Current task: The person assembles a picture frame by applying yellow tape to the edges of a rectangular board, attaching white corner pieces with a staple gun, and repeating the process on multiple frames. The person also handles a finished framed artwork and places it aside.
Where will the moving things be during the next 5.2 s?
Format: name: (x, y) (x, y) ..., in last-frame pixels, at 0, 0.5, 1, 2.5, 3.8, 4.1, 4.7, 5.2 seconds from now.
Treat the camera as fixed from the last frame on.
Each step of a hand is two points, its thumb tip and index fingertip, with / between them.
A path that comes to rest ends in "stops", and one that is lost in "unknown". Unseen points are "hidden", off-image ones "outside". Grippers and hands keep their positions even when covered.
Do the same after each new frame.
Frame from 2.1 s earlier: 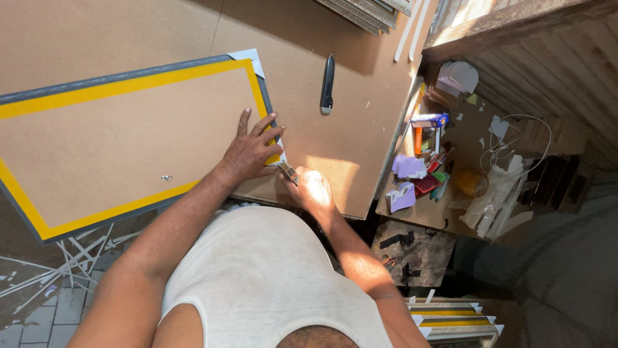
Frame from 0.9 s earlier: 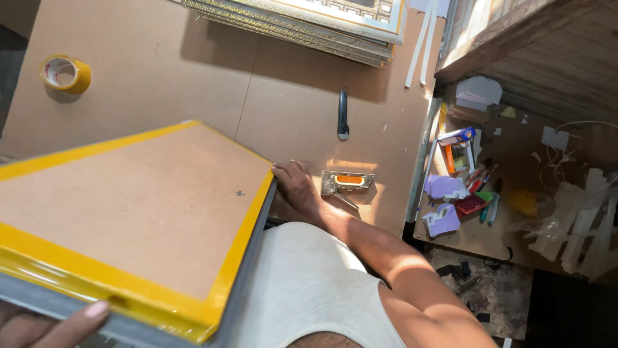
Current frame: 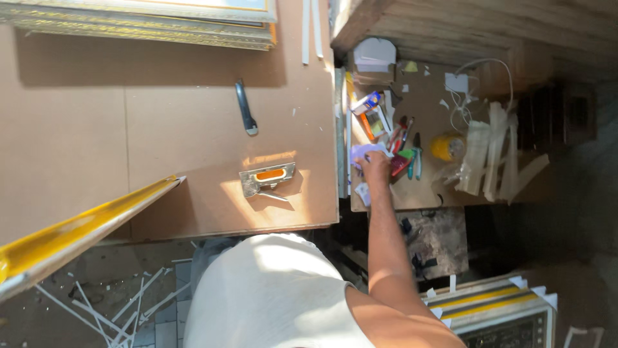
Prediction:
picture frame with yellow-taped back and white corners: (82, 230) outside outside (70, 286) (94, 216) (95, 214) (62, 206) (66, 170)
metal staple gun with orange grip: (267, 179) (267, 179) (267, 179) (267, 179) (251, 204) (249, 205) (267, 176) (274, 176)
white paper corner piece: (365, 155) (286, 114) outside (183, 322) (191, 223) (189, 222) (202, 214) (205, 219)
left hand: (126, 272)/(96, 254) (30, 248)/outside outside outside (214, 222)/(204, 211) (213, 222)/(202, 210) (92, 260)/(87, 265) (98, 229)/(90, 217)
right hand: (352, 154)/(363, 151) (319, 108)/(322, 105) (106, 179)/(110, 153) (203, 294)/(210, 289) (234, 222)/(242, 213) (219, 226)/(234, 219) (193, 225)/(196, 200) (117, 292)/(121, 233)

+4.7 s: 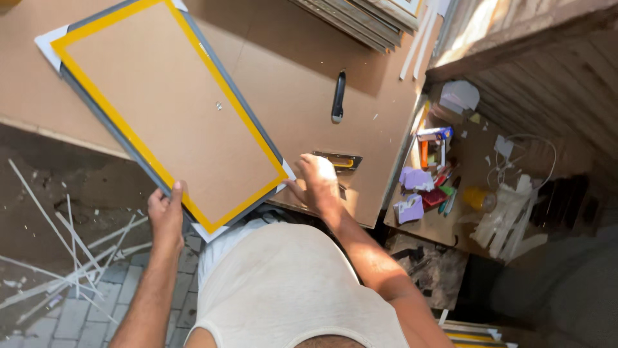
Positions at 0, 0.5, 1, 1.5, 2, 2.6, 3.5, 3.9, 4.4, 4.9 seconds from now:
picture frame with yellow-taped back and white corners: (169, 116) (249, 91) (351, 202) (501, 336) outside outside outside outside hidden hidden
white paper corner piece: (287, 175) (326, 181) (391, 257) outside outside outside outside hidden hidden hidden
left hand: (179, 177)/(162, 179) (232, 153)/(222, 139) (319, 174)/(311, 139) (474, 336)/(479, 316) outside outside/(456, 342) outside/(438, 340) (374, 262)/(386, 236) (160, 67)/(127, 33) outside
right hand: (283, 181)/(296, 161) (243, 215)/(261, 165) (389, 249)/(387, 219) outside outside outside outside (424, 336)/(477, 346) (350, 203)/(397, 176) (316, 149)/(342, 111)

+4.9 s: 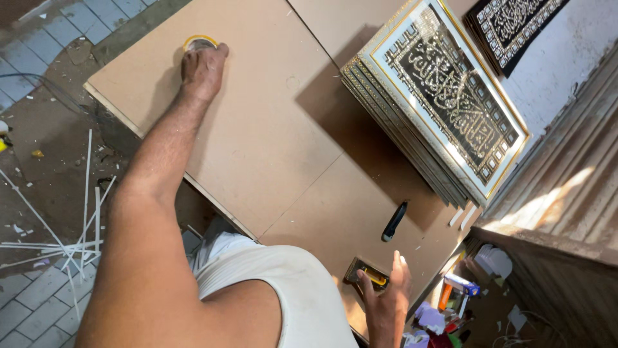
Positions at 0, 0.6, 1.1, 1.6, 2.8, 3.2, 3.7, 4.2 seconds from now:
calligraphy picture frame with gray-edged back: (449, 97) (449, 97) (444, 99) (400, 107) (244, 172) (232, 195) (254, 216) (254, 216)
roll of yellow tape: (200, 47) (330, 233) (303, 268) (260, 281) (183, 327) (194, 335) (281, 329) (269, 332)
left hand: (225, 52)/(228, 44) (329, 241)/(332, 219) (304, 262)/(300, 250) (263, 272)/(257, 266) (195, 304)/(197, 297) (208, 310)/(209, 304) (296, 313)/(290, 307) (284, 313)/(276, 301)
right hand: (360, 273)/(398, 252) (335, 229)/(347, 222) (472, 194)/(497, 197) (454, 210)/(452, 199) (304, 261)/(293, 244) (295, 267)/(265, 250) (294, 308)/(294, 299) (340, 242)/(343, 241)

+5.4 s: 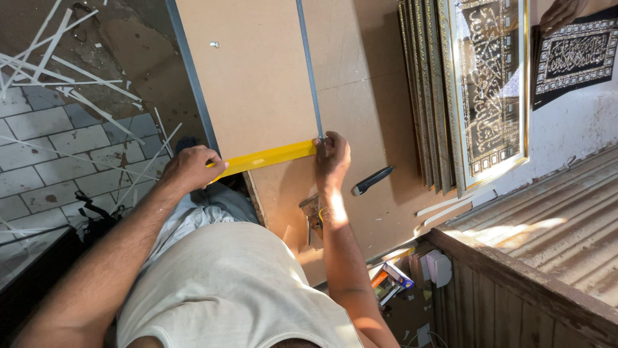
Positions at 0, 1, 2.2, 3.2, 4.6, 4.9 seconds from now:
black utility knife: (373, 180) (335, 164) (258, 86) (283, 97) stops
roll of yellow tape: (211, 171) (207, 169) (189, 141) (223, 137) (224, 99) outside
left hand: (240, 159)/(228, 165) (243, 155)/(231, 159) (233, 140)/(216, 109) (246, 162)/(259, 137) (216, 122)/(259, 110) (145, 21)/(166, 18)
right hand: (315, 136)/(327, 128) (329, 156)/(329, 153) (246, 122)/(242, 100) (257, 159)/(251, 141) (236, 122)/(238, 124) (254, 179)/(255, 180)

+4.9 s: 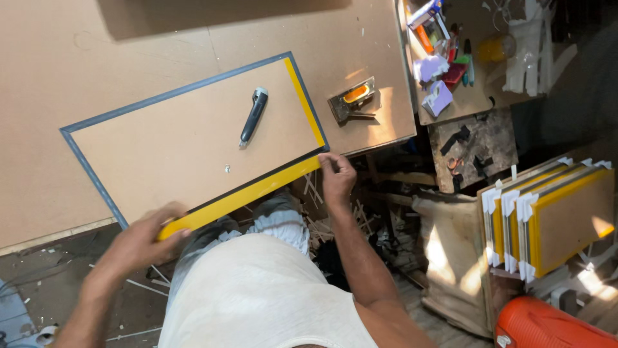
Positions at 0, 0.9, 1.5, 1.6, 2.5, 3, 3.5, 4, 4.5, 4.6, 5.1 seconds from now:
black utility knife: (253, 117) (253, 117) (253, 117) (253, 117) (253, 117) (142, 217) (151, 258) (173, 131) stops
roll of yellow tape: (170, 232) (111, 253) (115, 251) (115, 251) (111, 249) (94, 259) (82, 271) (37, 289) (63, 237) (70, 233) (90, 224)
left hand: (192, 232)/(183, 216) (140, 232)/(137, 237) (135, 231)/(132, 237) (134, 232)/(131, 236) (130, 234)/(124, 241) (108, 240)/(109, 236) (91, 251)/(93, 247) (63, 272)/(45, 253) (126, 246)/(93, 223) (130, 242)/(100, 221) (136, 237)/(121, 216)
right hand: (319, 153)/(320, 153) (308, 136)/(312, 132) (305, 137)/(316, 129) (299, 140)/(313, 125) (264, 141)/(271, 112) (121, 235)/(110, 208) (117, 288)/(113, 274) (107, 223)/(81, 213) (161, 222)/(134, 219) (201, 197)/(179, 193) (261, 169)/(245, 159)

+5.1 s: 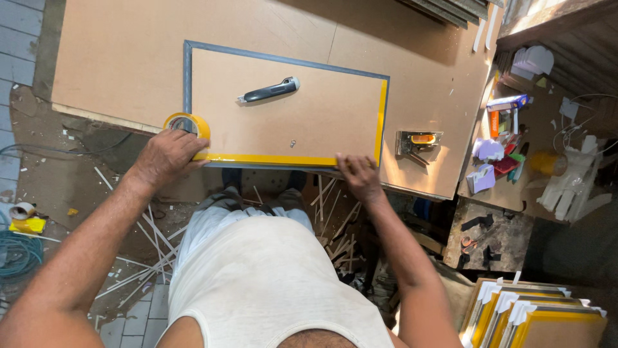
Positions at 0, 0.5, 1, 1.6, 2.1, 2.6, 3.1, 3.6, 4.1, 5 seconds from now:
calligraphy picture frame with gray-edged back: (287, 109) (287, 109) (286, 112) (274, 116) stops
black utility knife: (269, 91) (269, 91) (269, 91) (269, 91) (269, 91) (269, 91) (269, 91) (269, 91) (269, 91) (218, 152)
roll of yellow tape: (186, 130) (188, 135) (199, 134) (271, 172) (222, 155) (159, 172) (146, 157) (146, 157) (143, 159) (143, 163)
left hand: (211, 161)/(213, 137) (210, 163)/(212, 142) (216, 161)/(222, 139) (282, 168)/(266, 152) (239, 152)/(223, 136) (172, 154)/(157, 151) (153, 131)/(157, 139) (153, 132)/(157, 139) (150, 134)/(152, 139) (148, 142)/(149, 147)
right hand: (334, 160)/(329, 145) (239, 161)/(229, 144) (381, 165)/(382, 146) (328, 156)/(331, 143) (242, 143)/(248, 140) (177, 41)/(189, 40) (165, 29)/(176, 31) (166, 30)/(178, 30) (165, 127)/(157, 66) (200, 164)/(195, 148)

